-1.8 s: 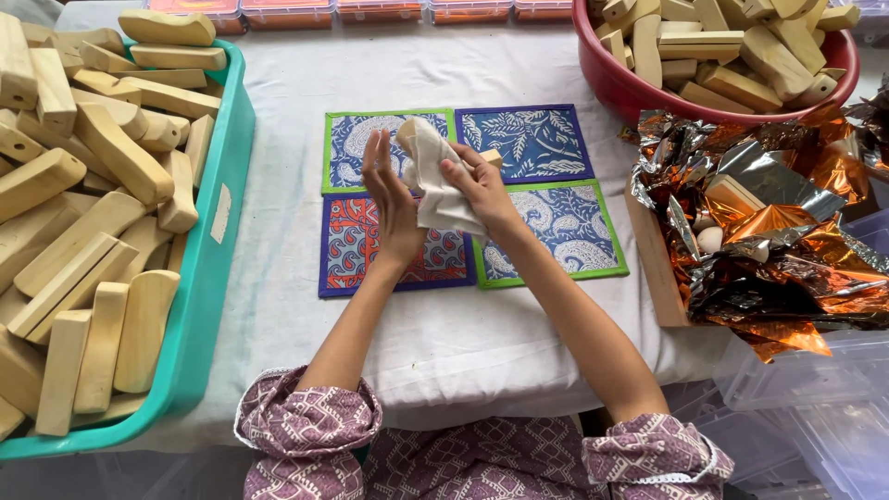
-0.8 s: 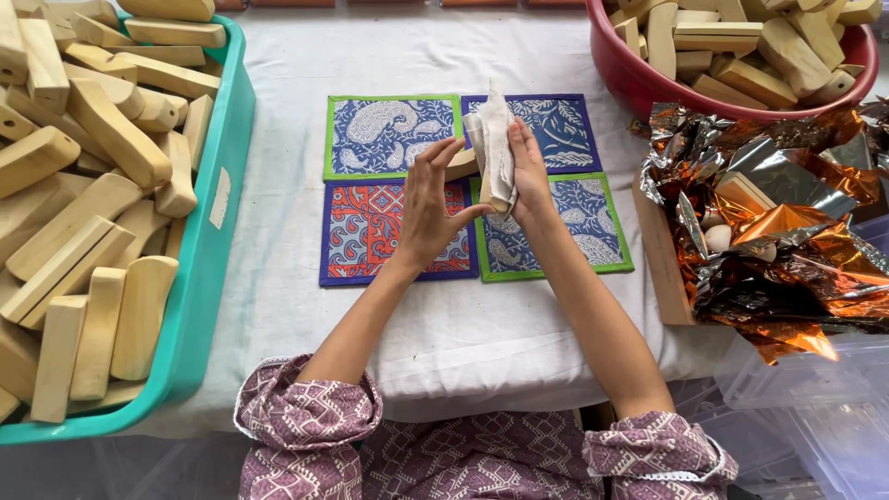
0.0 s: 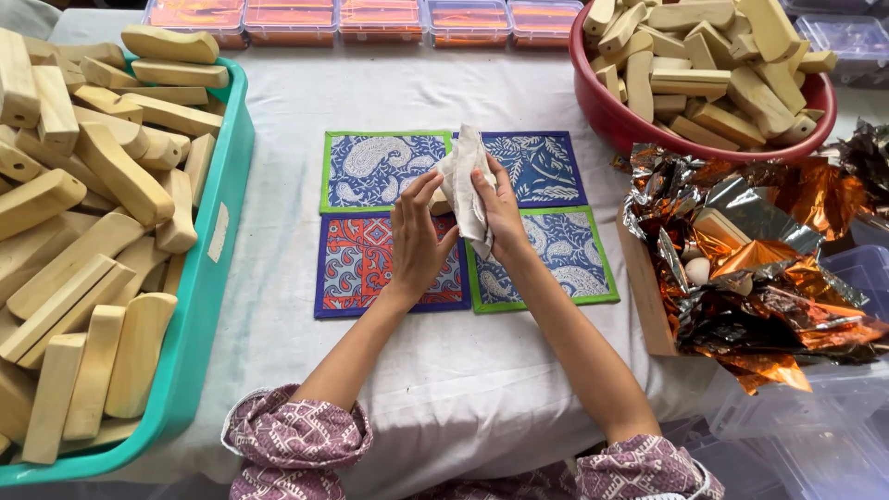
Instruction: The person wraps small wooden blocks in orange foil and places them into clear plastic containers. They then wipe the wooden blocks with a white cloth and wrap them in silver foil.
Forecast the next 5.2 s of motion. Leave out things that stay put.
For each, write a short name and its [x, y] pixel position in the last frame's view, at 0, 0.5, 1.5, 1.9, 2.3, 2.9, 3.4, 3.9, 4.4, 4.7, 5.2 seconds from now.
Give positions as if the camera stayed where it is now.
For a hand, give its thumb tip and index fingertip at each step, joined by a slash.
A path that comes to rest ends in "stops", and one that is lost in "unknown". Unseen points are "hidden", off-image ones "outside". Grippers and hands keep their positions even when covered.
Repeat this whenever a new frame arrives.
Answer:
white cloth: [467, 187] [467, 183] [514, 200] [502, 146] [518, 143] [482, 208] [481, 206] [523, 193] [461, 214] [490, 226] [494, 212]
curved wooden block: [453, 194] [453, 186] hidden hidden hidden [461, 198] [454, 216] [507, 232] [454, 192] [459, 212] [496, 223]
left hand: [466, 230]/[438, 178] [464, 228]/[438, 176] [434, 267]/[416, 251] [444, 214]/[428, 188] [464, 222]/[445, 194] [456, 221]/[442, 192] [443, 213]/[421, 185] [479, 258]/[480, 238] [469, 254]/[424, 200] [455, 236]/[431, 198] [500, 266]/[454, 203]
right hand: [478, 172]/[478, 155] [476, 171]/[478, 153] [512, 205]/[547, 194] [506, 148]/[538, 131] [523, 143]/[549, 124] [489, 184]/[490, 171] [480, 187]/[480, 184] [531, 185]/[526, 177] [475, 212]/[474, 192] [487, 208]/[479, 205] [516, 195]/[502, 192]

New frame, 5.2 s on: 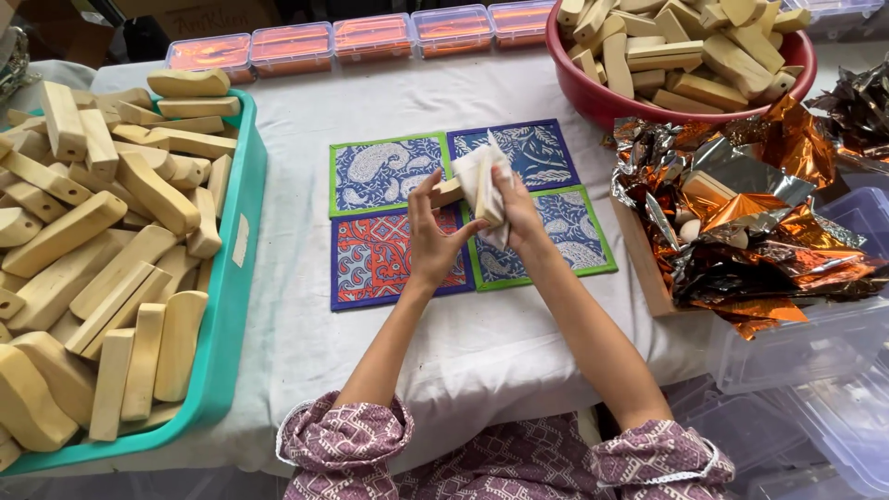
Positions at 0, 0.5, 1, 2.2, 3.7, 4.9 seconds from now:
white cloth: [483, 183] [476, 186] [490, 165] [482, 166] [450, 206] [471, 191]
curved wooden block: [485, 192] [446, 184] [489, 200] hidden [482, 186] [482, 186]
curved wooden block: [450, 192] [450, 192] [450, 192] [430, 172] [423, 177] [444, 186]
left hand: [489, 225]/[442, 172] [455, 205]/[413, 166] [483, 232]/[453, 180] [406, 185]/[406, 170] [460, 213]/[392, 162] [456, 212]/[432, 175]
right hand: [501, 164]/[489, 165] [474, 172]/[470, 171] [501, 154]/[498, 153] [502, 151]/[480, 151] [448, 190]/[441, 177] [474, 175]/[464, 177]

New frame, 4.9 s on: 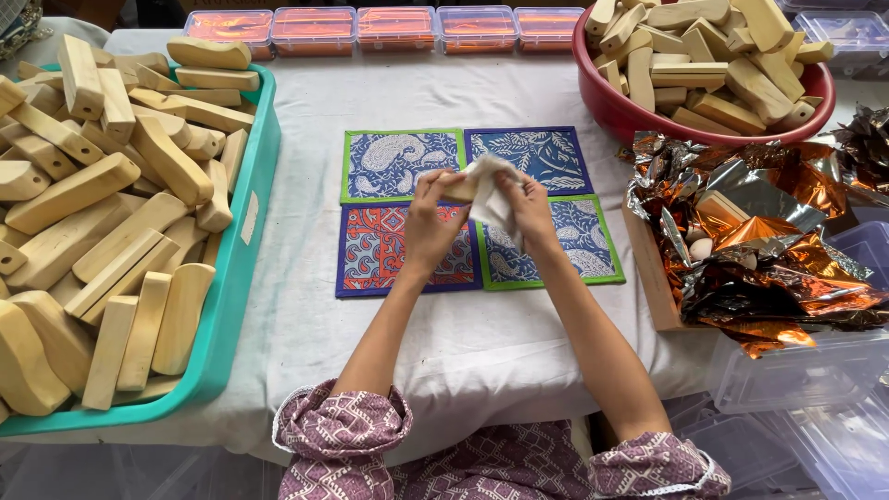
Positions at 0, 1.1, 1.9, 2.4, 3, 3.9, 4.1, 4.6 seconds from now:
white cloth: [492, 192] [471, 188] [559, 164] [540, 160] [509, 173] [326, 159] [309, 202] [312, 198]
curved wooden block: [465, 185] [454, 178] [541, 215] [531, 222] [474, 182] [465, 182] [465, 182] [459, 175]
left hand: [476, 211]/[456, 172] [486, 214]/[430, 156] [510, 236]/[514, 213] [530, 267]/[518, 218] [470, 221]/[468, 195] [348, 174]/[318, 154] [358, 180]/[315, 157] [471, 214]/[467, 185]
right hand: [497, 176]/[486, 177] [477, 187]/[472, 180] [572, 152]/[555, 155] [551, 156]/[540, 159] [516, 176]/[518, 146] [515, 164]/[504, 159] [509, 176]/[512, 160] [508, 188]/[505, 169]

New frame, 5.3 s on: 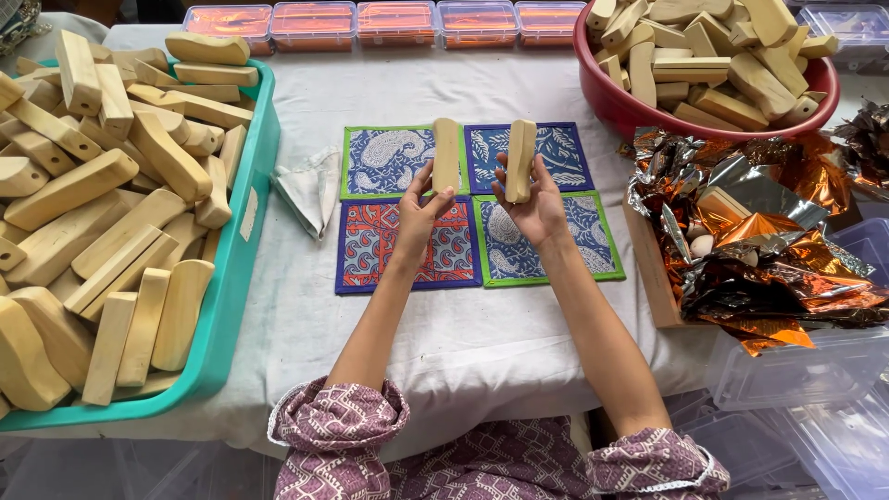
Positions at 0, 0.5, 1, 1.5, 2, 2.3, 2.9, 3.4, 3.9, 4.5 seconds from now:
curved wooden block: [520, 161] [506, 168] [514, 159] [479, 170] [501, 177] [496, 188] [505, 187] [475, 210] [476, 208] [477, 202]
curved wooden block: [446, 157] [449, 164] [442, 164] [464, 174] [473, 183] [471, 184] [477, 184] [472, 195] [475, 193] [475, 188]
left hand: [450, 189]/[433, 159] [443, 182]/[441, 170] [438, 180]/[433, 168] [464, 194]/[456, 165] [476, 207]/[466, 168] [469, 203]/[465, 172] [473, 210]/[468, 173] [450, 218]/[453, 177] [444, 215]/[443, 179] [444, 209]/[444, 174]
right hand: [539, 158]/[515, 150] [508, 168]/[520, 151] [520, 164]/[535, 165] [479, 185]/[480, 165] [479, 191]/[491, 169] [478, 197]/[482, 178] [485, 190]/[490, 168] [487, 207]/[495, 178] [496, 208]/[499, 175] [499, 208]/[498, 173]

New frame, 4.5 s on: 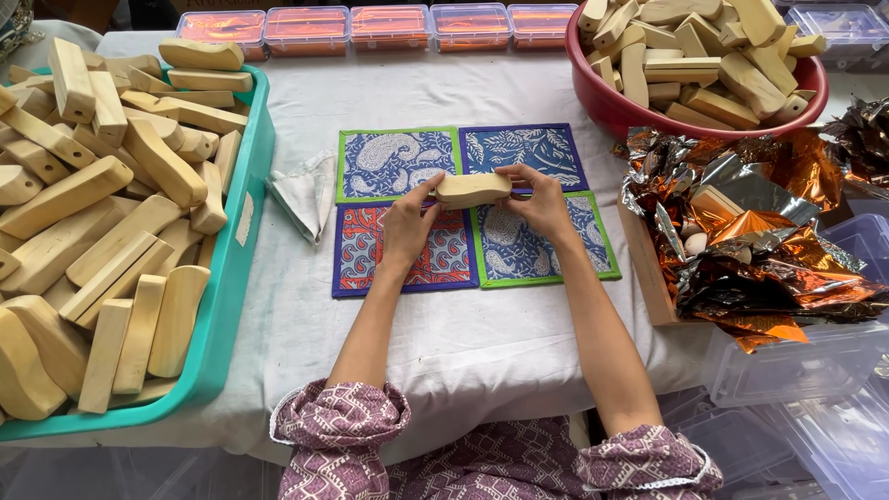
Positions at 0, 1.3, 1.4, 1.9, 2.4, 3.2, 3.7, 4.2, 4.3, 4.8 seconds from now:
small orange and silver foil sheet: hidden hidden hidden hidden hidden hidden [744, 204] [667, 117] [644, 92] [444, 147]
crumpled orange and silver foil sheet: [761, 204] [761, 204] [761, 204] [761, 204] [761, 204] [761, 204] [751, 204] [674, 118] [651, 93] [450, 146]
left hand: [441, 208]/[441, 173] [441, 209]/[443, 174] [442, 208]/[443, 173] [443, 209]/[443, 173] [454, 200]/[440, 171] [454, 199]/[443, 176] [457, 198]/[445, 176] [455, 190]/[442, 172] stops
right hand: [496, 206]/[494, 171] [498, 208]/[496, 173] [498, 208]/[496, 172] [496, 209]/[497, 171] [600, 105]/[620, 84] [748, 206]/[763, 199] [800, 194]/[802, 185] unknown

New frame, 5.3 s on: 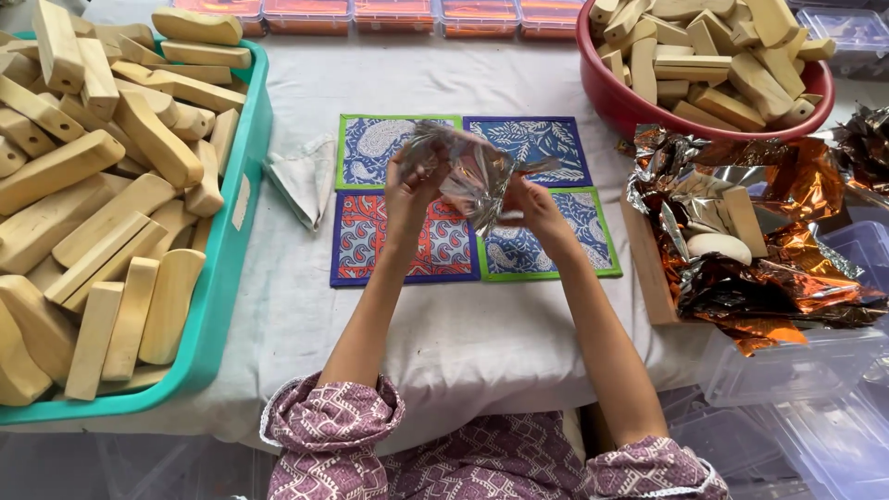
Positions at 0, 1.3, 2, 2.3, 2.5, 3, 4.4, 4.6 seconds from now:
small orange and silver foil sheet: [465, 169] [478, 210] [489, 204] [481, 234] [481, 235] [483, 232] [477, 204] [449, 212]
crumpled orange and silver foil sheet: [472, 169] [577, 189] [720, 209] [708, 219] [707, 215] [747, 213] stops
flat wooden block: [745, 221] [745, 221] hidden hidden hidden [802, 184] [794, 223] [794, 223]
left hand: [440, 169]/[427, 149] [445, 179]/[447, 178] [466, 184]/[448, 185] [456, 189]/[410, 153] [459, 191]/[418, 160] [458, 201]/[429, 162] [440, 182]/[404, 158] [409, 180]/[404, 175]
right hand: [513, 185]/[499, 191] [624, 135]/[648, 114] [761, 197]/[756, 178] [728, 221]/[740, 200] [731, 228]/[751, 209] [774, 205]/[816, 177] [547, 167]/[545, 143] [527, 198]/[518, 152]

